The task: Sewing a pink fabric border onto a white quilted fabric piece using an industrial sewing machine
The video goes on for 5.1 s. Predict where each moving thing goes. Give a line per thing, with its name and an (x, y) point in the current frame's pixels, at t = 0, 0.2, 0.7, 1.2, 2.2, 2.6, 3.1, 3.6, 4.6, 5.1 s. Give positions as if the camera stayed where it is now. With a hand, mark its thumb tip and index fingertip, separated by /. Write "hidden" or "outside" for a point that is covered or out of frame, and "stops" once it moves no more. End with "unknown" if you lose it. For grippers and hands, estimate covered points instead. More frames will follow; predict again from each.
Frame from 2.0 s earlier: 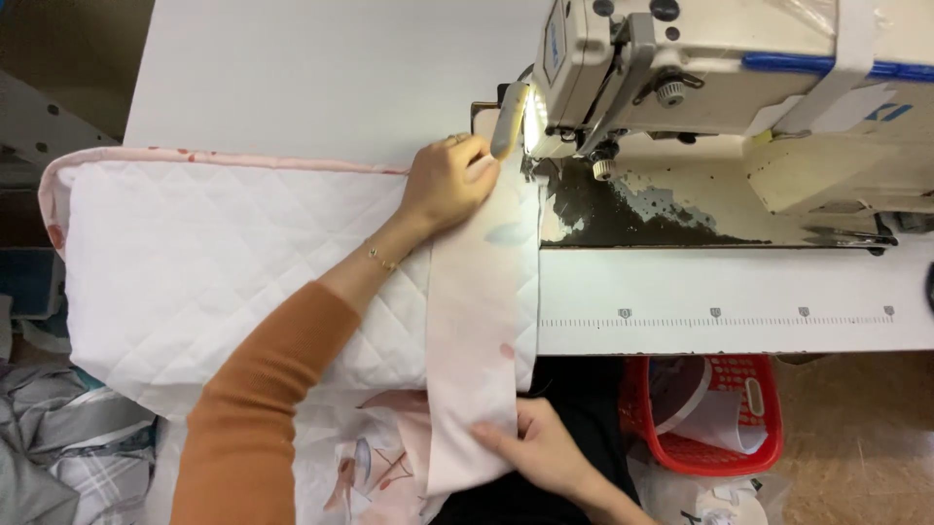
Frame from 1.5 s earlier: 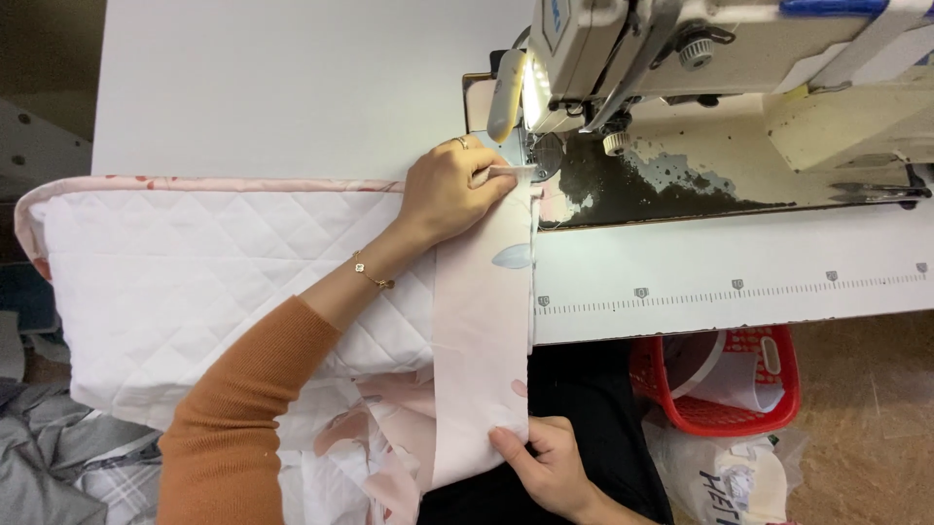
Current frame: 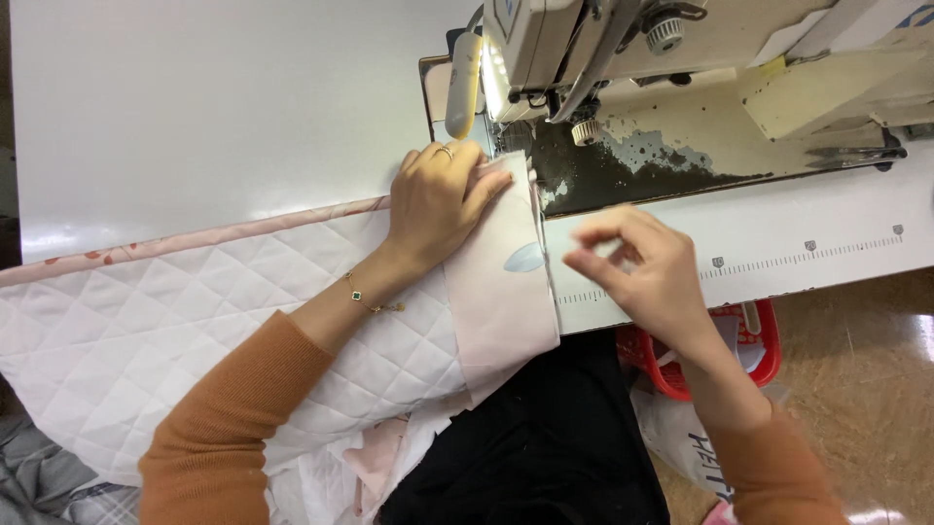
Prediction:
white quilted fabric piece: (277, 314) (257, 309) (246, 314) (233, 310) (286, 329) (311, 298) (315, 277) (323, 275) (302, 374) (288, 406)
pink floral fabric strip: (504, 306) (502, 307) (497, 304) (497, 305) (500, 298) (489, 283) (485, 279) (484, 273) (446, 416) (461, 402)
left hand: (507, 178)/(476, 171) (508, 199)/(480, 192) (466, 187)/(479, 173) (489, 212)/(493, 192) (480, 178)/(493, 179) (475, 164)/(460, 167) (480, 163)/(450, 160) (472, 151)/(443, 153) (182, 305)/(147, 279) (480, 517)/(456, 517)
right hand: (563, 253)/(578, 242) (514, 212)/(517, 165) (518, 185)/(523, 180) (513, 200)/(509, 186) (517, 186)/(520, 183) (502, 186)/(498, 163) (500, 180)/(495, 153) (506, 170)/(501, 147) outside outside/(554, 449)

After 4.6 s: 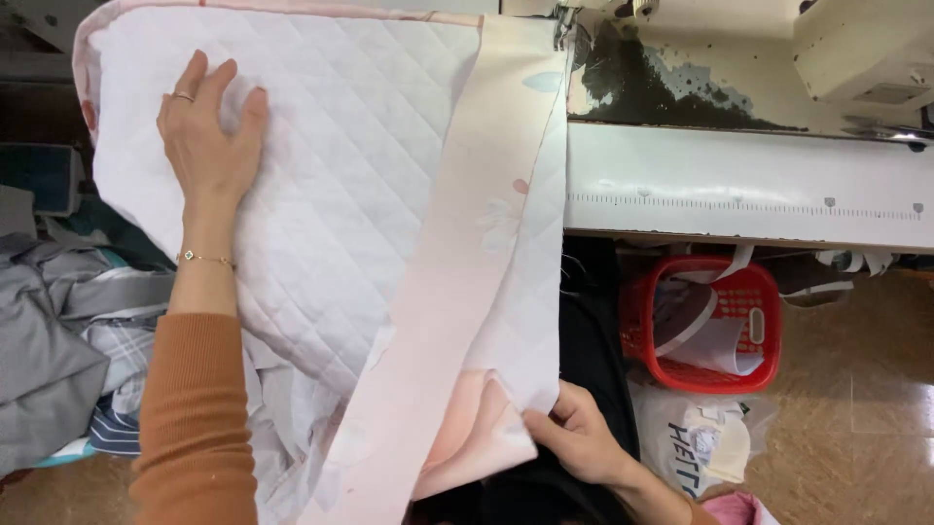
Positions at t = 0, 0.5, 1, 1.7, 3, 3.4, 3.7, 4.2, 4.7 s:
white quilted fabric piece: (336, 204) (316, 227) (333, 195) (342, 148) (414, 86) (435, 45) (427, 43) (321, 92) (326, 30)
pink floral fabric strip: (452, 277) (469, 268) (522, 245) (510, 273) (523, 160) (532, 121) (526, 128) (499, 122) (451, 172)
left hand: (257, 95)/(234, 67) (465, 348)/(444, 344) (544, 386)/(538, 366) (540, 234)/(545, 201) outside outside outside (137, 101)/(107, 107) unknown
right hand: (529, 417)/(518, 410) (510, 409)/(543, 329) (543, 332)/(566, 357) (541, 356)/(527, 342) (550, 275)/(532, 259) (563, 156)/(544, 159) (551, 141)/(547, 142) (501, 259)/(500, 286) (482, 287)/(480, 277)

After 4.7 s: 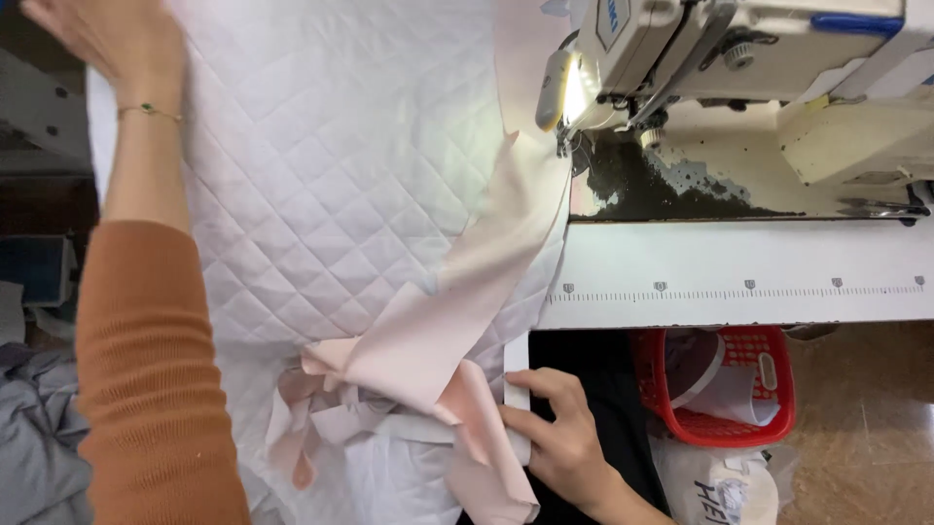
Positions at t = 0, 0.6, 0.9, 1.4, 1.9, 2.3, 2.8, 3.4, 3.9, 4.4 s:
white quilted fabric piece: (336, 204) (331, 274) (348, 317) (309, 365) (309, 365) (312, 332) (361, 313) (380, 243) (368, 279) (379, 268)
pink floral fabric strip: (460, 299) (462, 384) (325, 390) (462, 324) (439, 384) (501, 356) (544, 333) (544, 326) (539, 326) (539, 320)
white elastic strap: (517, 365) (518, 386) (587, 400) (607, 446) (493, 328) (393, 224) (393, 224) (455, 312) (431, 103) (431, 103)
right hand: (503, 420)/(500, 407) (489, 414)/(493, 381) (536, 484)/(564, 478) (569, 482)/(613, 426) (378, 314)/(364, 286) (530, 434)/(526, 426) (603, 434)/(604, 439) (591, 466)/(574, 448) (557, 449)/(550, 451) (599, 466)/(595, 464)

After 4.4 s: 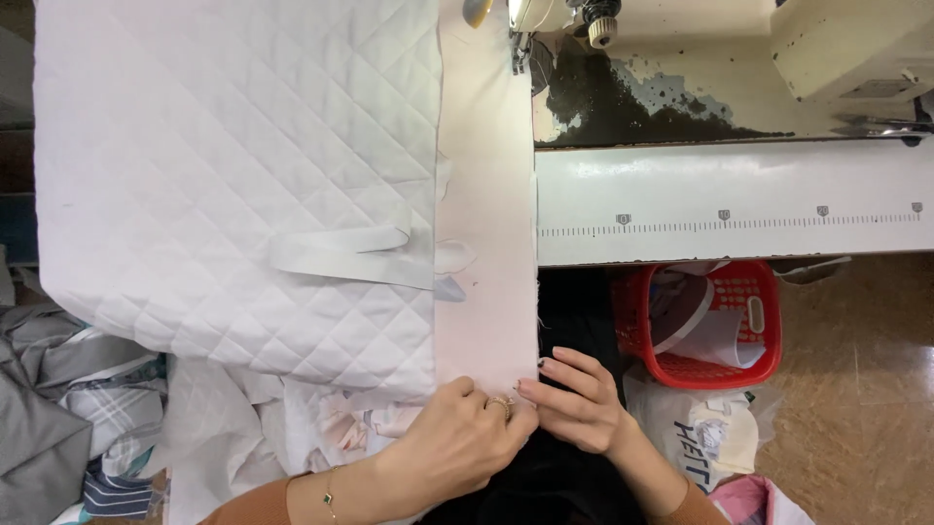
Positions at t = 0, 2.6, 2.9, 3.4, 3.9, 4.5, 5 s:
white quilted fabric piece: (263, 197) (302, 6) (236, 26) (245, 80) (235, 253) (258, 266) (247, 243)
pink floral fabric strip: (486, 262) (470, 57) (454, 32) (360, 304) stops
white elastic strap: hidden hidden hidden hidden hidden (395, 282) (284, 157)
left hand: (490, 429)/(513, 414) outside (48, 28)/(66, 63) outside (186, 204)/(170, 180) (385, 343)/(360, 352) (415, 300)/(373, 297)
right hand: (539, 410)/(536, 409) (521, 157)/(504, 141) (524, 141)/(516, 132) (524, 259)/(492, 244) (544, 452)/(555, 463) (484, 419)/(501, 355) (482, 450)/(485, 429)

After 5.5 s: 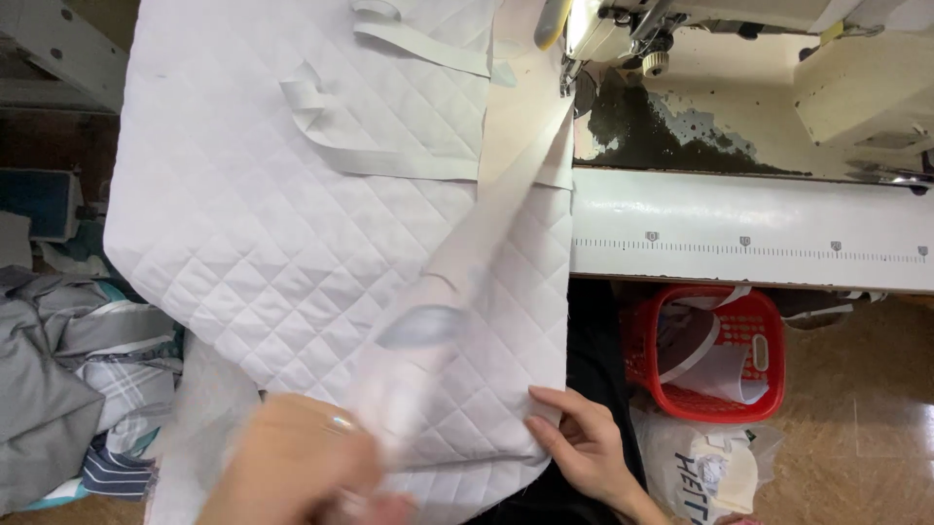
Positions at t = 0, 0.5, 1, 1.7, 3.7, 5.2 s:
white quilted fabric piece: (321, 233) (324, 230) (293, 183) (413, 155) (350, 144) (323, 262)
pink floral fabric strip: (460, 270) (515, 270) (530, 230) (527, 176) (505, 202) (519, 310)
left hand: (412, 491)/(353, 489) (531, 505)/(524, 483) (559, 43)/(558, 16) outside unknown
right hand: (532, 423)/(533, 392) (544, 417)/(546, 421) (576, 437)/(550, 408) (554, 344)/(539, 330) (507, 323)/(478, 314) (546, 433)/(546, 441)

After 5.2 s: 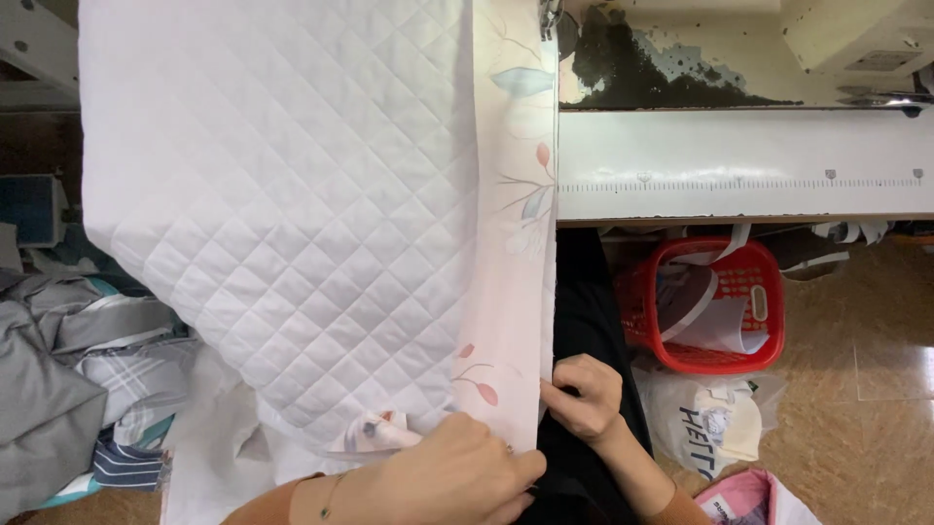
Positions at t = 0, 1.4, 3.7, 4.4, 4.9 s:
white quilted fabric piece: (306, 219) (283, 126) (316, 106) (333, 69) (284, 107)
pink floral fabric strip: (511, 262) (521, 237) (521, 127) (518, 60) (482, 115)
left hand: (524, 495)/(505, 474) outside outside outside (345, 153)/(339, 154)
right hand: (544, 374)/(544, 383) (580, 411)/(560, 386) (661, 90)/(672, 88) outside (607, 123)/(601, 99)

